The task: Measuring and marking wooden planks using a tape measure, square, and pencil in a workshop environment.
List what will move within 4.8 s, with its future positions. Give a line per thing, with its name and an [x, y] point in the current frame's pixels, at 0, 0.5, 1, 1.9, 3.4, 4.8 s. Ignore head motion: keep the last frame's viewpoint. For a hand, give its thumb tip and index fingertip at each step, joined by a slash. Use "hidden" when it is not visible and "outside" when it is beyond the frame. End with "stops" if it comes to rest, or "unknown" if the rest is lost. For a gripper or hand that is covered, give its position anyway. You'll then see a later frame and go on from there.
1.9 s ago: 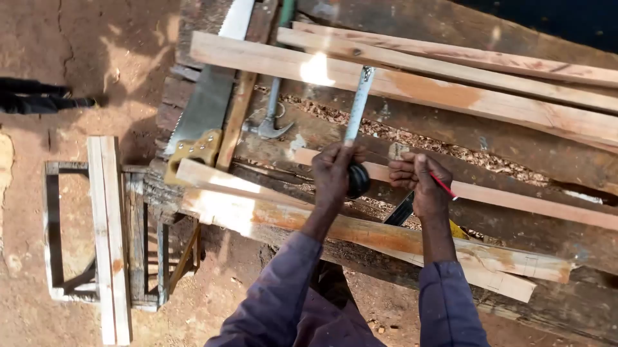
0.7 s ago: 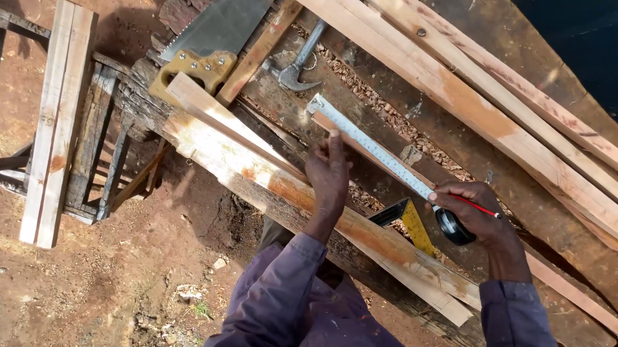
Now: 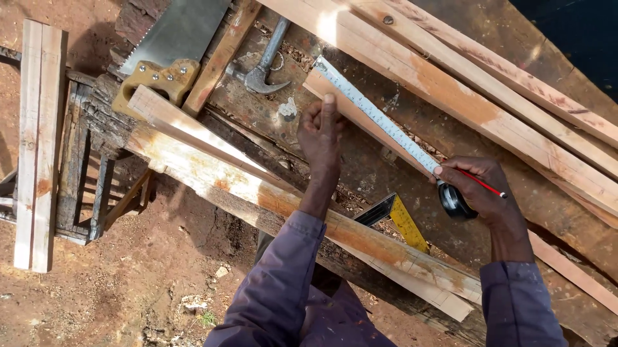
black and yellow tape measure: [452, 197] [447, 190] [447, 199] [453, 195] [433, 212] [343, 245]
red pencil: [481, 183] [471, 179] [463, 181] [463, 167] [446, 181] [384, 250]
long thin pinkish wooden plank: [464, 191] [461, 187] [468, 197] [467, 199] [425, 185] [387, 171]
left hand: [331, 100]/[329, 105] [332, 93]/[329, 104] [319, 97]/[319, 106] [320, 97]/[316, 105] [277, 104]/[272, 127] [358, 201]/[370, 180]
right hand: [437, 170]/[432, 179] [434, 167]/[432, 171] [434, 169]/[442, 176] [433, 167]/[442, 176] [404, 181]/[410, 191] [351, 205]/[344, 219]

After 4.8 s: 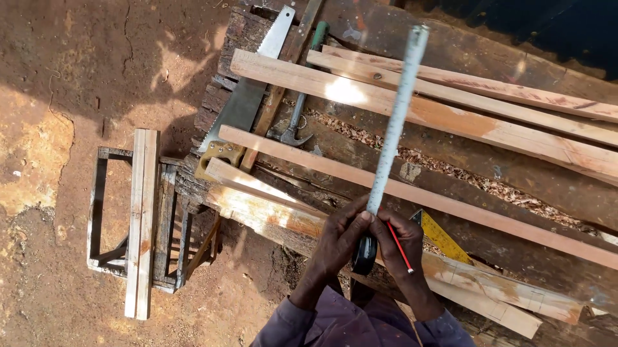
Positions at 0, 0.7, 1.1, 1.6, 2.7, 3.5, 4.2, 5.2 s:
black and yellow tape measure: [365, 246] [318, 250] [361, 238] [407, 222] [418, 221] [448, 226] [441, 229] [438, 235]
red pencil: [400, 247] [542, 277] [386, 221] [435, 204] [436, 202] [452, 201] [468, 200] [427, 186]
long thin pinkish wooden plank: [425, 197] [425, 197] [425, 197] [404, 184] [419, 193] [430, 196] [389, 178] [389, 178]
left hand: [367, 208]/[377, 193] [338, 222]/[336, 239] [311, 190]/[320, 195] [305, 167]/[314, 175] [398, 184]/[408, 211] [427, 198]/[429, 218] [424, 198]/[427, 216] [422, 204]/[425, 219]
right hand: [367, 215]/[364, 226] [525, 232]/[515, 224] [357, 216]/[354, 215] [395, 201]/[402, 202] [407, 197]/[422, 211] [434, 207]/[448, 213] [448, 185]/[438, 174] [397, 179]/[395, 176]

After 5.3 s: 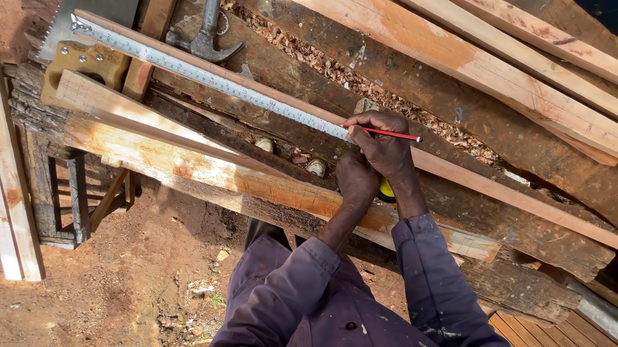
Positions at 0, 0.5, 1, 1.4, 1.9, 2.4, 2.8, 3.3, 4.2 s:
black and yellow tape measure: [386, 189] [386, 189] [386, 189] [386, 189] [386, 189] [385, 189] [384, 189] [384, 190] [363, 173]
red pencil: [384, 132] [383, 132] [383, 131] [383, 132] [384, 132] [384, 131] [385, 129] [383, 131] [369, 95]
left hand: [372, 151]/[373, 169] [370, 152]/[374, 170] [371, 152]/[374, 170] [371, 153]/[372, 169] [372, 154]/[371, 169] [372, 153]/[371, 169] [371, 156]/[371, 171] [369, 156]/[370, 172] [365, 153]/[366, 188]
right hand: [349, 124]/[346, 119] [348, 123]/[344, 119] [348, 125]/[345, 121] [349, 124]/[346, 120] [349, 125]/[346, 120] [348, 124]/[346, 120] [351, 125]/[348, 120] [348, 123]/[346, 116] [318, 86]/[313, 70]

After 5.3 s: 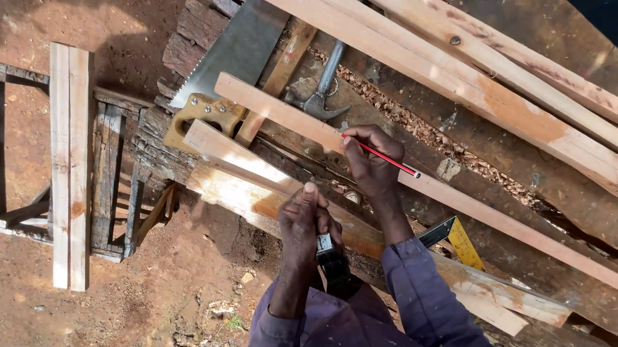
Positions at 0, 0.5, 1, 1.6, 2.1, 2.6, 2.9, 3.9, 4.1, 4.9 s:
black and yellow tape measure: [333, 267] [316, 218] [313, 196] [313, 200] [389, 236] [448, 316] [470, 305] [465, 213] [473, 201] [478, 201]
red pencil: [381, 156] [375, 149] [378, 150] [395, 144] [432, 276] outside [520, 327] [566, 285] [561, 264] [550, 260]
left hand: [311, 188]/[329, 209] [255, 144]/[318, 145] [257, 126]/[310, 121] [258, 124]/[315, 123] [315, 178]/[362, 171] [459, 284]/[453, 259] [489, 329]/[480, 290] [427, 186]/[422, 180] [429, 184]/[425, 175] [431, 181]/[423, 173]
right hand: [348, 136]/[344, 133] [344, 130]/[340, 129] [345, 132]/[341, 131] [357, 128]/[353, 125] [393, 237]/[395, 210] [477, 313]/[468, 288] [489, 300]/[490, 283] [536, 254]/[554, 247] [538, 234]/[556, 229] [531, 230]/[546, 226]

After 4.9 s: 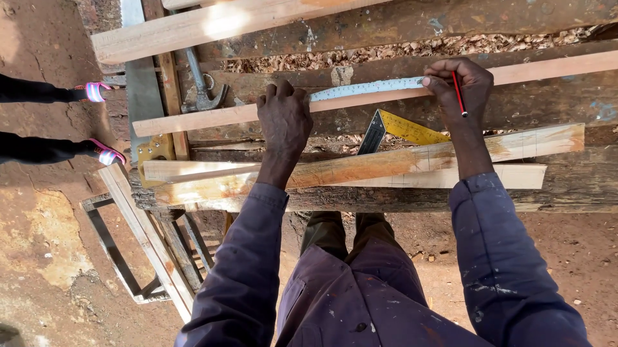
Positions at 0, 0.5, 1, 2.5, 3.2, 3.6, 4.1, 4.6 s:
red pencil: [459, 93] [457, 93] [464, 91] [457, 94] [461, 93] [481, 88] [495, 79] [477, 80]
right hand: [423, 79]/[431, 67] [423, 79]/[432, 66] [427, 78]/[435, 68] [423, 76]/[430, 66] [424, 73]/[435, 64] [449, 62]/[456, 55] [457, 74]/[453, 69] [443, 82]/[440, 79]

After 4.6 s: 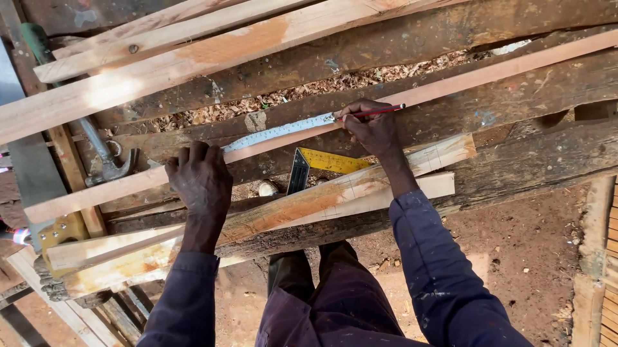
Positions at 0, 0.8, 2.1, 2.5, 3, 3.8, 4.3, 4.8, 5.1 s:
black and yellow tape measure: [272, 133] [272, 132] [367, 114] [376, 103] [367, 105] stops
red pencil: [373, 112] [373, 110] [484, 95] [478, 90] [462, 96] [459, 96] [463, 94] stops
left hand: [215, 156]/[217, 156] [218, 152]/[215, 155] [317, 130]/[316, 135] [324, 121]/[320, 117] [318, 125]/[313, 123] [315, 128]/[311, 127] [320, 126]/[316, 128] [319, 130]/[318, 127] [320, 133]/[318, 126]
right hand: [345, 118]/[342, 115] [347, 117]/[343, 115] [437, 88]/[442, 73] [439, 88]/[446, 79] [426, 89]/[432, 85] [425, 86]/[429, 82] [427, 85]/[432, 80] stops

